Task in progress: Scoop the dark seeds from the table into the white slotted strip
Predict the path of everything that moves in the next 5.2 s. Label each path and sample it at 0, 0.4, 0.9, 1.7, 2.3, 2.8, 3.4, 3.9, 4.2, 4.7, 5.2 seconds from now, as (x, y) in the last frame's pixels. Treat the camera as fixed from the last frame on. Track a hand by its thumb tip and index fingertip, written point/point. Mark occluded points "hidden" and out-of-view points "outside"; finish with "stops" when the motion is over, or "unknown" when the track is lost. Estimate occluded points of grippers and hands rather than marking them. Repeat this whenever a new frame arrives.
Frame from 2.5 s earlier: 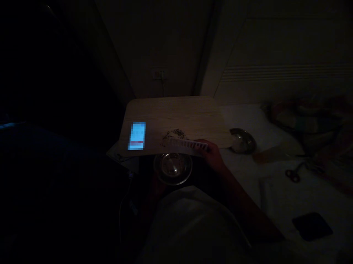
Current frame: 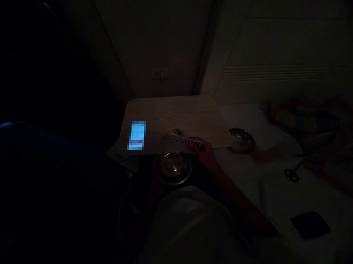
white slotted strip: (184, 144) (182, 144) (183, 142) (182, 140) (177, 141) (176, 142) (179, 144) (177, 144) (174, 146) (182, 143) (187, 139)
right hand: (190, 145)/(188, 141) (187, 145)/(184, 141) (189, 143)/(188, 140) (189, 140)/(187, 136) (185, 141)/(182, 137) (183, 142)/(181, 138) (185, 145)/(183, 141) (184, 144)/(182, 141) (181, 146)/(179, 142) (189, 144)/(188, 140) (195, 139)/(193, 135)

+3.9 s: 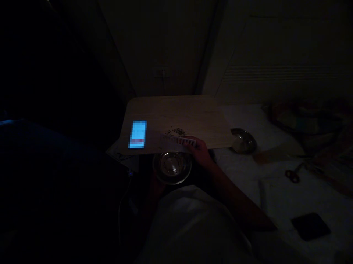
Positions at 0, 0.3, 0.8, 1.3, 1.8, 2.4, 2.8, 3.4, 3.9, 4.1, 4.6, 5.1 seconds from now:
white slotted strip: (178, 144) (175, 145) (183, 142) (188, 139) (192, 134) (188, 138) (187, 138) (185, 141) (185, 142) (184, 143) (184, 148) (194, 137)
right hand: (185, 144)/(183, 140) (182, 146)/(180, 142) (190, 144)/(189, 140) (196, 139)/(194, 135) (198, 137)/(196, 132) (195, 139)/(192, 135) (194, 139)/(191, 135) (192, 141)/(189, 137) (191, 143)/(187, 138) (190, 144)/(187, 140) (192, 148)/(190, 144) (201, 137)/(199, 133)

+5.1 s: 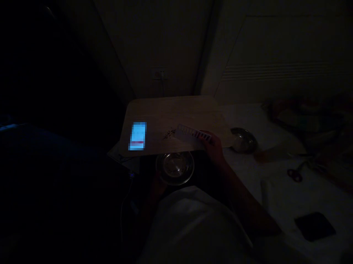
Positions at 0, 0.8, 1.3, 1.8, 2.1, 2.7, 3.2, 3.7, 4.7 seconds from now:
white slotted strip: (194, 137) (191, 137) (197, 133) (188, 132) (187, 131) (178, 136) (183, 143) (194, 135) (193, 140)
right hand: (200, 137)/(198, 133) (198, 140)/(196, 135) (204, 136)/(203, 131) (195, 137)/(191, 132) (194, 135)/(191, 130) (184, 136)/(178, 133) (194, 142)/(186, 141) (201, 136)/(199, 132) (200, 141)/(198, 137)

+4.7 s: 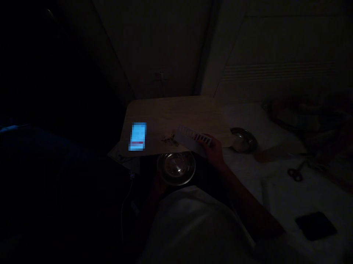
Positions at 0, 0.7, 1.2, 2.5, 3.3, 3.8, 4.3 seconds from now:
white slotted strip: (192, 140) (195, 142) (193, 145) (190, 145) stops
left hand: (161, 167)/(166, 164) (163, 169)/(165, 164) (165, 171)/(165, 164) (167, 174)/(164, 165) (163, 168)/(166, 162) stops
right hand: (199, 141)/(198, 137) (201, 142)/(200, 139) (199, 145)/(198, 142) (196, 146)/(194, 143) (195, 148)/(192, 144) (196, 147)/(193, 143) (194, 149)/(188, 145)

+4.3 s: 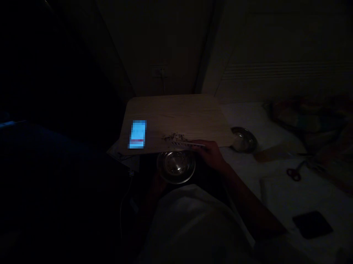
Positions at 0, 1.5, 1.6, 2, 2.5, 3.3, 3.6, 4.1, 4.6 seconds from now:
white slotted strip: (188, 145) (197, 141) (199, 138) (197, 142) (199, 146) stops
right hand: (194, 148)/(188, 144) (205, 141)/(202, 138) (205, 140)/(203, 136) (204, 142)/(200, 139) (207, 148)/(204, 144) stops

